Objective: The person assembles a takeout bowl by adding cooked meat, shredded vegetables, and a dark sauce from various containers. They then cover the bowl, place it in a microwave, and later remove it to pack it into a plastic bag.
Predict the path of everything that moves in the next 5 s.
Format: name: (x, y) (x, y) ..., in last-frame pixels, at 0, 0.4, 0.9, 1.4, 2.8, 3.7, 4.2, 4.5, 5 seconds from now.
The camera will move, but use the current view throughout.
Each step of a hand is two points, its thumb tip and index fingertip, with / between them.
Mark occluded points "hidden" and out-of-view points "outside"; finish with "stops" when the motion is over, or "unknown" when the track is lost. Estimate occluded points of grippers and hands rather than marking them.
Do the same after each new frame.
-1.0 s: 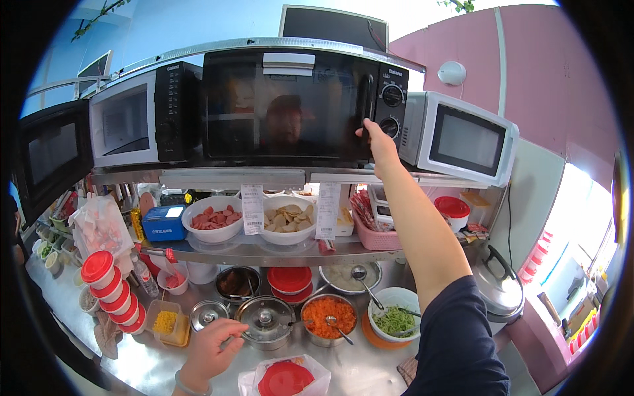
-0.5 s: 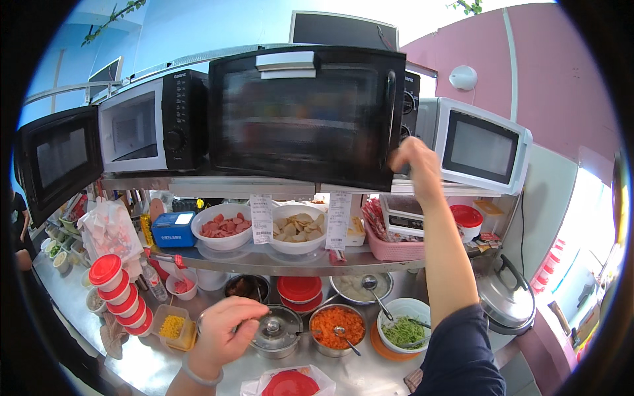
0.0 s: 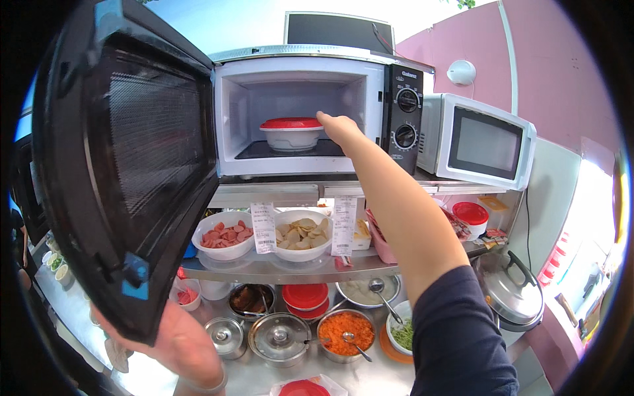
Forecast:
black microwave door: (134, 168) (124, 177) (155, 169) (341, 119) stops
white takeout bowl with red lid: (292, 134) (292, 132) (363, 169) (530, 278) (440, 144) hidden hidden hidden hidden
black microwave timer knob: (404, 136) (404, 136) (404, 136) (404, 136) hidden (394, 135) (379, 133) (376, 133) (424, 141)
left hand: (159, 335)/(88, 303) (128, 311)/(85, 292) (176, 324)/(111, 289) (477, 224)/(466, 212) (501, 222)/(503, 217) (388, 133)/(378, 136) (377, 128)/(364, 134) (376, 128)/(366, 135) (517, 168)/(515, 167)
right hand: (320, 115)/(328, 127) (315, 114)/(318, 122) (412, 174)/(398, 171) (559, 284)/(548, 273) (454, 135)/(453, 138) (565, 243)/(560, 247) (570, 301)/(569, 300) (563, 317)/(561, 318) (559, 321)/(557, 326)

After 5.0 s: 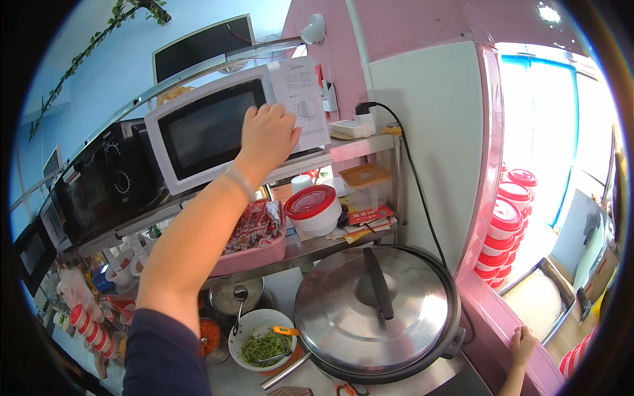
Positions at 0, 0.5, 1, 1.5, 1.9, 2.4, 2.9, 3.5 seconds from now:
left hand: (296, 128)/(288, 129) (307, 113)/(296, 111) (302, 114)/(296, 109) (301, 113)/(296, 110) (301, 113)/(296, 110) (303, 120)/(296, 115) (207, 311)/(200, 302) (150, 392)/(153, 388)
right hand: (520, 330)/(518, 336) (519, 335)/(518, 339) (516, 335)/(515, 335) (517, 335)/(515, 336) (516, 335)/(515, 336) (516, 335)/(515, 335) (523, 332)/(522, 335) outside

